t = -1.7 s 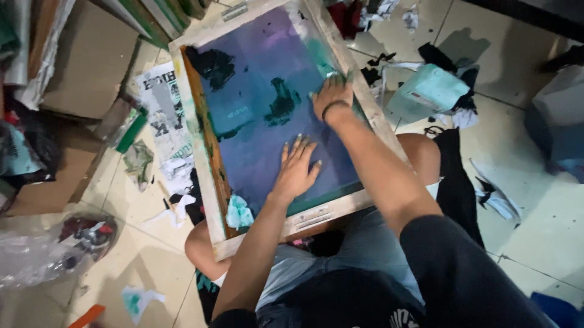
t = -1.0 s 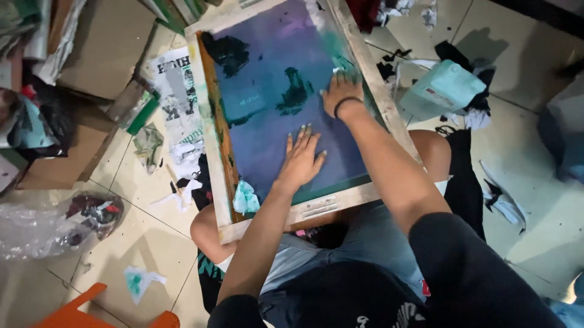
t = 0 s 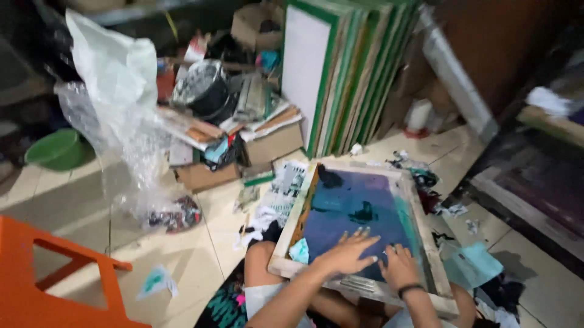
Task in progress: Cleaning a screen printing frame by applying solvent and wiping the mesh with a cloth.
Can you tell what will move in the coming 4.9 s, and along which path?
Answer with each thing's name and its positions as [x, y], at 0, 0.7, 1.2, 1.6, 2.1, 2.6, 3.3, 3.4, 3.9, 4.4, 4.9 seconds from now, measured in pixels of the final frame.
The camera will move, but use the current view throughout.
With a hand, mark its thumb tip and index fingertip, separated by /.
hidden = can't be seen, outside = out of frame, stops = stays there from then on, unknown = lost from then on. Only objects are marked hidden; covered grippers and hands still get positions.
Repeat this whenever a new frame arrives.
white cloth stained green: [392, 247] [372, 246] [370, 244] [371, 240] [371, 242] [368, 239] [371, 233] [371, 233] [370, 233] stops
left hand: [376, 258]/[380, 237] [372, 259]/[362, 241] [373, 253]/[359, 245] [369, 248]/[355, 243] [371, 249]/[358, 241] [365, 234]/[353, 229] [364, 229]/[354, 224] [363, 229]/[355, 224] [361, 235]/[352, 230] [361, 241]/[355, 235] [363, 237]/[358, 234]
right hand: [380, 261]/[386, 250] [377, 254]/[375, 258] [374, 251]/[375, 253] [369, 245]/[372, 245] [366, 244]/[371, 244] [363, 244]/[371, 239] [361, 244]/[370, 235] [361, 244]/[370, 235] [361, 249]/[367, 235] [359, 247]/[364, 238] [357, 248]/[358, 238]

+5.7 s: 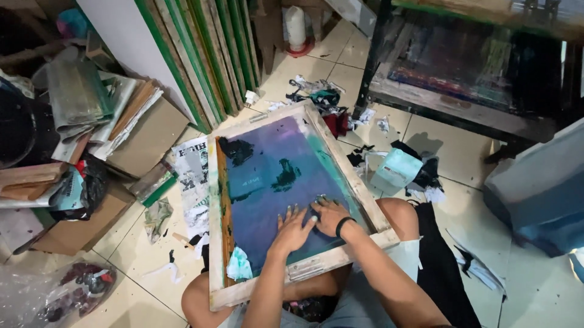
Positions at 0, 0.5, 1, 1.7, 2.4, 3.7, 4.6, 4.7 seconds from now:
white cloth stained green: [320, 200] [320, 199] [320, 200] [320, 200] [319, 200] [315, 181] [334, 208] [332, 192]
left hand: [314, 216]/[306, 209] [314, 214]/[306, 209] [313, 217]/[305, 210] [315, 216]/[306, 211] [313, 217]/[304, 210] [300, 222]/[299, 196] [311, 213]/[316, 194] [310, 213]/[315, 195]
right hand: [314, 218]/[312, 204] [314, 220]/[311, 205] [312, 220]/[310, 205] [312, 220]/[311, 206] [311, 219]/[310, 205] [312, 197]/[312, 183] [320, 225]/[331, 215] [320, 207]/[328, 197]

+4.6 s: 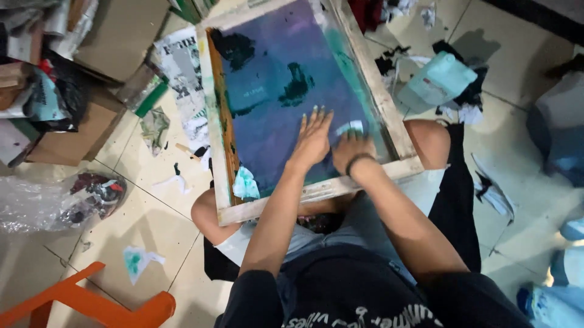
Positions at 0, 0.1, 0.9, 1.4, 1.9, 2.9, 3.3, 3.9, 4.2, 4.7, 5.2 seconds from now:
white cloth stained green: [350, 128] [349, 109] [349, 93] [351, 96] [350, 100] [338, 130] [341, 136] [328, 129] [327, 130] [324, 133] [313, 140]
left hand: [324, 135]/[332, 112] [323, 134]/[330, 113] [321, 139]/[325, 123] [324, 141]/[329, 124] [328, 133]/[327, 119] [296, 167]/[288, 148] [304, 161]/[293, 143] [304, 163]/[293, 145] [303, 164]/[293, 147] [304, 166]/[296, 148] [313, 189]/[305, 185]
right hand: [332, 147]/[345, 135] [335, 126]/[344, 114] [335, 112]/[344, 97] [332, 111]/[344, 101] [348, 129]/[352, 122] [328, 150]/[336, 128] [329, 157]/[339, 140] [319, 157]/[323, 138] [317, 159]/[320, 137] [315, 161]/[313, 141] [326, 179]/[336, 177]

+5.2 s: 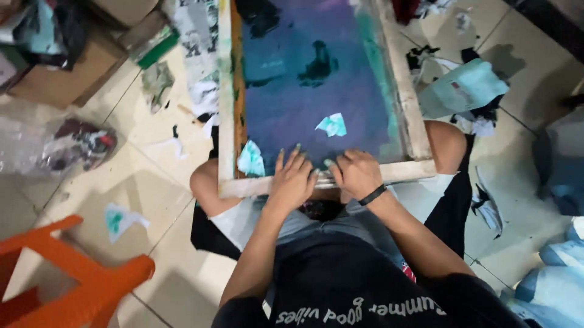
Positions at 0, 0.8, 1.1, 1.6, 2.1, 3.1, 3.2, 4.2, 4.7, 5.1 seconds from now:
white cloth stained green: [332, 125] [332, 125] [332, 125] [324, 124] [321, 126] [327, 116] [328, 116] [321, 119] [319, 117] [316, 120]
left hand: [318, 173]/[310, 168] [314, 163]/[307, 162] [313, 167]/[308, 169] [317, 132]/[316, 123] [311, 125]/[312, 121] [320, 132]/[321, 121] [323, 134]/[322, 124] [313, 128]/[312, 119] [316, 131]/[310, 129] [314, 128]/[314, 117]
right hand: [331, 166]/[341, 165] [324, 164]/[336, 164] [323, 166]/[330, 169] [334, 122]/[333, 115] [340, 108]/[330, 109] [339, 116]/[336, 111] [343, 114]/[339, 108] [333, 121]/[334, 115] [328, 122]/[328, 116] [327, 126]/[328, 122]

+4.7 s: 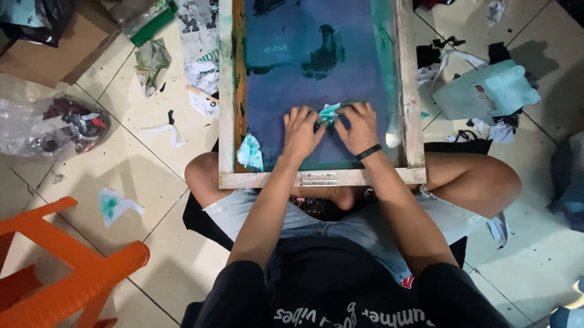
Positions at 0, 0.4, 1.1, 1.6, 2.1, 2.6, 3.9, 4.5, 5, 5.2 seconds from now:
white cloth stained green: [328, 113] [324, 116] [330, 122] [335, 121] [337, 108] [322, 112] [373, 74] [377, 51] [368, 107] [377, 45]
left hand: [324, 126]/[317, 123] [322, 123]/[323, 111] [318, 117]/[322, 120] [322, 119]/[324, 119] [314, 114]/[317, 107] [322, 131]/[327, 118] [339, 119]/[342, 107] [345, 116]/[341, 104] [342, 115]/[338, 98] [342, 115]/[338, 99]
right hand: [337, 117]/[337, 112] [335, 122]/[338, 117] [344, 114]/[340, 109] [348, 106]/[343, 103] [355, 110]/[349, 97] [333, 139]/[335, 132] [345, 98]/[366, 78] [352, 69]/[370, 52] [341, 126]/[360, 106] [349, 59]/[371, 45]

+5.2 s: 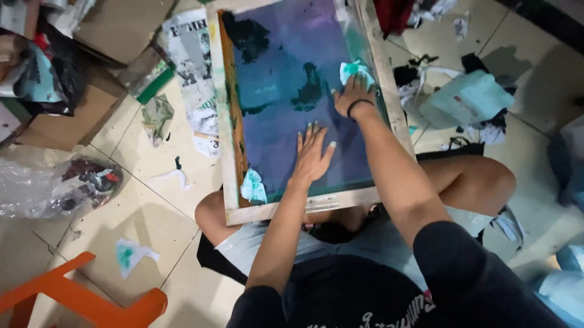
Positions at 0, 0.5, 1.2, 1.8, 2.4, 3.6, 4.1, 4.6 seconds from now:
white cloth stained green: [356, 75] [357, 122] [358, 120] [361, 150] [364, 131] [350, 84] [341, 95] [355, 147]
left hand: [334, 142]/[328, 127] [335, 143]/[332, 128] [333, 141]/[334, 129] [338, 145]/[338, 133] [332, 141]/[320, 129] [329, 143]/[320, 131] [324, 140]/[316, 126] [323, 142]/[323, 128]
right hand: [334, 90]/[352, 75] [335, 144]/[350, 124] [337, 141]/[350, 120] [339, 180]/[355, 160] [342, 156]/[359, 134] [329, 110]/[344, 88] [327, 116]/[336, 98] [341, 180]/[352, 157]

